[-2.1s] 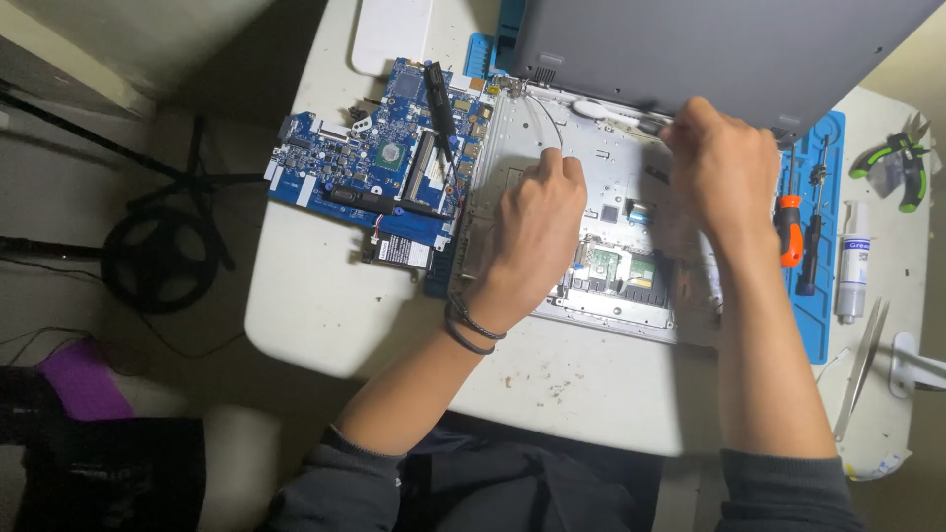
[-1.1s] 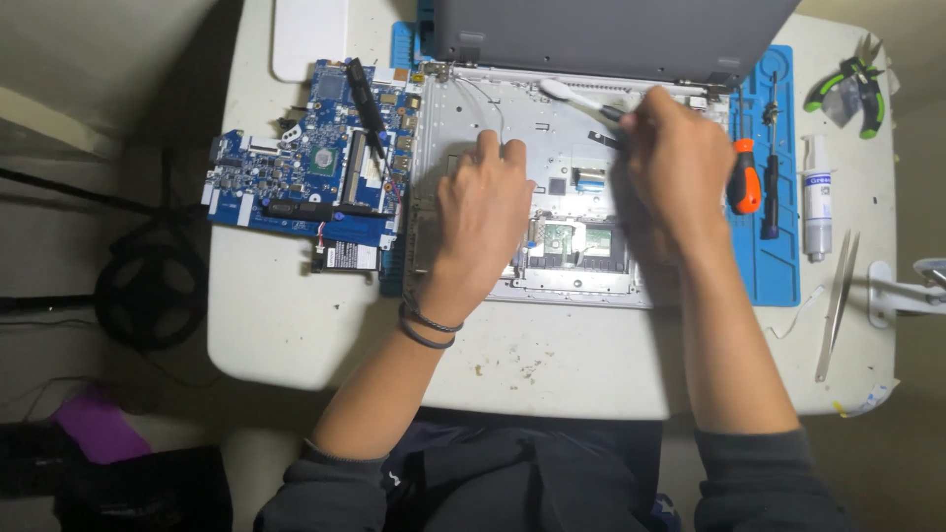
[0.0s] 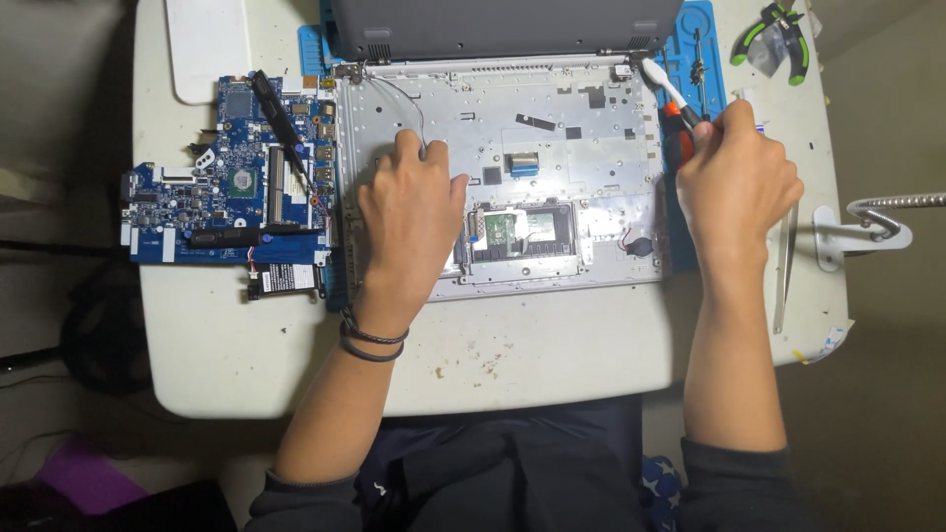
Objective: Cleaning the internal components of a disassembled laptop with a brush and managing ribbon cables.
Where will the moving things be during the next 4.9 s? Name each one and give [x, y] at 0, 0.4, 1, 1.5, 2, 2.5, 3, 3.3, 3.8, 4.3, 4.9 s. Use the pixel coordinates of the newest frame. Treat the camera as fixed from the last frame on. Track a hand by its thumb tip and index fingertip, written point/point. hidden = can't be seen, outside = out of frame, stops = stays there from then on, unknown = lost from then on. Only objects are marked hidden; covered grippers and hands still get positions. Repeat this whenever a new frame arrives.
white and black toothbrush: [680, 103] [676, 104] [678, 128] [673, 166] [646, 168] [629, 156] [664, 135] [647, 158] [613, 182] [548, 207] [545, 170]
left hand: [463, 179]/[432, 162] [464, 178]/[433, 161] [461, 180]/[432, 161] [461, 176]/[434, 145] [462, 178]/[432, 151] [463, 177]/[432, 150] [464, 176]/[432, 154] [465, 178]/[431, 154] [464, 177]/[431, 158] [464, 179]/[430, 157] [438, 174]/[424, 145]
right hand: [711, 131]/[723, 145] [703, 133]/[715, 144] [715, 155]/[724, 170] [712, 191]/[716, 208] [684, 188]/[687, 198] [655, 169]/[671, 184] [701, 156]/[706, 167] [681, 169]/[698, 181] [662, 184]/[668, 192] [591, 210]/[610, 227] [584, 166]/[593, 178]

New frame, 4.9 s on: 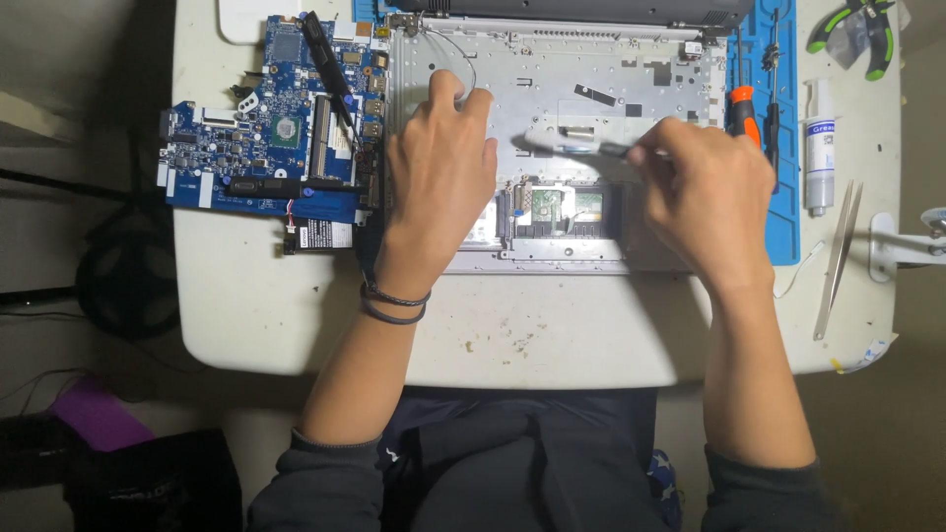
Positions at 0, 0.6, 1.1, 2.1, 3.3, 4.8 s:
white and black toothbrush: [600, 148] [622, 126] [654, 117] [748, 114] [691, 212] [560, 220]
left hand: [487, 142]/[477, 108] [470, 139]/[472, 113] [520, 150]/[524, 134] [507, 160]/[532, 132] [492, 142]/[517, 133] [472, 117]/[503, 106]
right hand: [643, 147]/[651, 161] [660, 125]/[670, 136] [683, 136]/[702, 154] [772, 157]/[773, 131] [741, 198]/[734, 219] [578, 185]/[605, 200]

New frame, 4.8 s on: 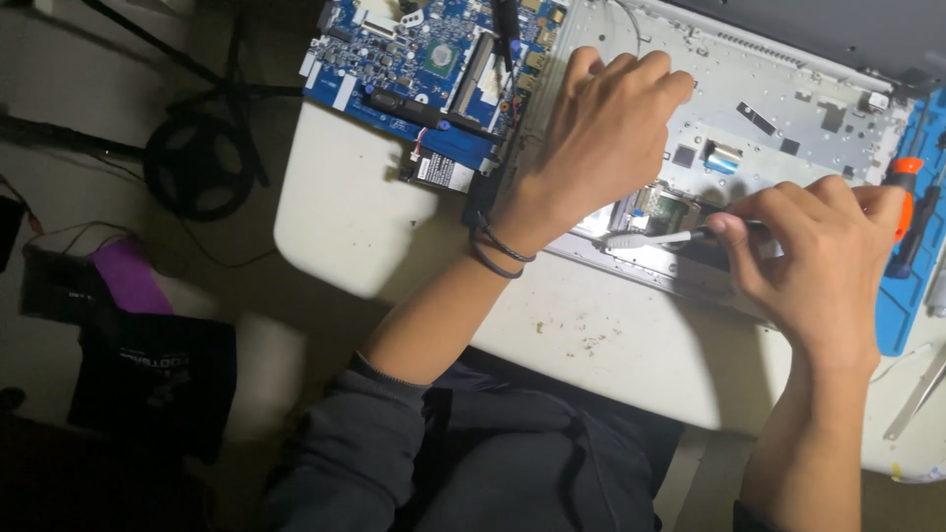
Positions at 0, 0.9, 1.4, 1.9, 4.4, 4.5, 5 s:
white and black toothbrush: [686, 236] [807, 107] [793, 110] [808, 123] [609, 17] [649, 14] outside
black laptop speaker bar: [506, 22] [506, 22] [506, 22] [506, 22] outside outside outside
black laptop speaker bar: [415, 112] [415, 112] [415, 112] [415, 112] [448, 102] [469, 108] [672, 139]
left hand: [641, 103]/[677, 102] [650, 113]/[680, 84] [670, 135]/[701, 119] [700, 167]/[742, 124] [676, 175]/[683, 138] [712, 158]/[728, 139] [735, 140]/[769, 46]
right hand: [723, 207]/[744, 231] [844, 125]/[844, 121] [832, 136]/[831, 122] [776, 92]/[752, 71] [592, 48]/[635, 86] [621, 48]/[671, 88] [872, 82]/[876, 90]

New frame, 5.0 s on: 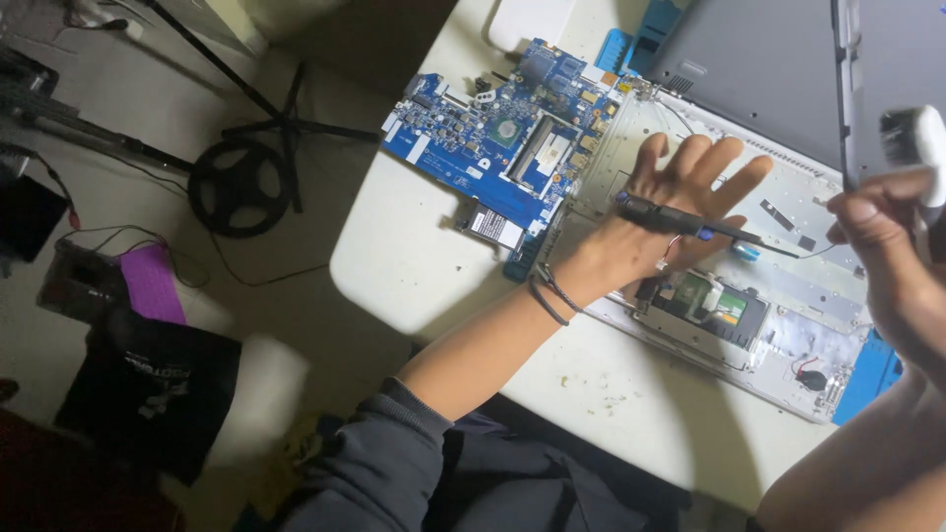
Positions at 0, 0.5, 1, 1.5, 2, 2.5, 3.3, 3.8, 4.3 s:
white and black toothbrush: [934, 185] [921, 218] [879, 217] [865, 219] [828, 240] [826, 262] [818, 233] [823, 237] [793, 242]
black laptop speaker bar: [847, 81] [851, 152] [801, 174] [764, 204] [759, 194] [774, 196] [774, 205] stops
black laptop speaker bar: [680, 223] [764, 256] [768, 279] [776, 288] stops
left hand: [733, 227]/[763, 155] [708, 232]/[729, 236] [732, 214]/[757, 174] [745, 212]/[754, 190] [743, 208]/[754, 182] [755, 204]/[757, 186] [756, 224]/[755, 196] [751, 226]/[753, 198] [745, 231]/[755, 203]
right hand: [849, 195]/[853, 201] [859, 224]/[865, 232] [832, 217]/[844, 228] [827, 229]/[844, 217] [886, 240]/[891, 236] [866, 264]/[848, 262] [868, 224]/[856, 244] [874, 218]/[863, 246] [858, 228]/[842, 255]

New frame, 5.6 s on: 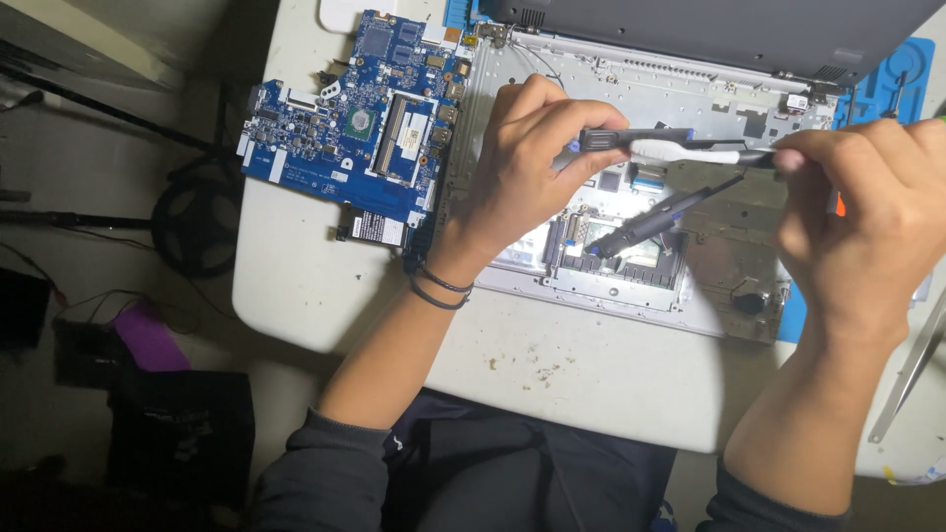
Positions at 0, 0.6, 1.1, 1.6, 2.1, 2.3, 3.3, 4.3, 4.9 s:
white and black toothbrush: [736, 158] [781, 130] [721, 174] [711, 200] [800, 196] [823, 167] [721, 161] [737, 155] [737, 156]
black laptop speaker bar: [633, 139] [641, 139] [657, 152] [648, 154] [637, 144] [637, 144] [620, 145] stops
left hand: [626, 157]/[616, 130] [629, 158]/[620, 125] [641, 172]/[636, 143] [640, 168]/[641, 150] [626, 152]/[629, 139] [629, 155]/[628, 136] [626, 161]/[627, 142] [631, 165]/[618, 149] [633, 166]/[622, 146]
right hand: [791, 128]/[774, 159] [830, 127]/[815, 148] [736, 176]/[697, 144] [692, 157]/[701, 148] [750, 196]/[802, 133] [746, 220]/[830, 129] [736, 162]/[779, 155] [743, 143]/[789, 170] [743, 153]/[787, 175]

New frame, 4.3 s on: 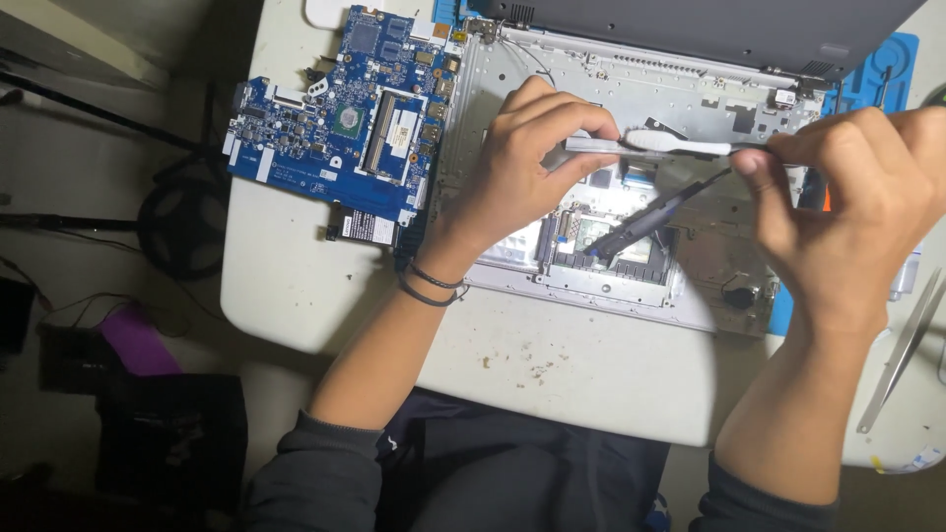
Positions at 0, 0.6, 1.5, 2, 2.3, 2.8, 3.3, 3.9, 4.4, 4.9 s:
white and black toothbrush: [727, 149] [727, 150] [713, 159] [801, 126] [700, 164] [742, 190] [757, 189] [742, 162] [735, 162] [751, 159]
black laptop speaker bar: [612, 146] [607, 143] [622, 142] [622, 129] [613, 139] [618, 142] [625, 147] [638, 154] [631, 153] [627, 145]
left hand: [622, 161]/[609, 145] [624, 161]/[613, 142] [624, 156]/[620, 137] [614, 141]/[607, 127] [612, 146]/[605, 144] [621, 151]/[606, 144] [636, 158]/[631, 140] [636, 157]/[635, 142] [635, 158]/[631, 140] [625, 145]/[621, 133]
right hand: [732, 137]/[779, 164] [733, 148]/[776, 169] [732, 152]/[768, 170] [808, 128]/[835, 134] [689, 170]/[705, 146] [692, 152]/[697, 154] [707, 161]/[742, 135] [762, 152]/[774, 167] [754, 150]/[769, 171] [762, 146]/[790, 169]

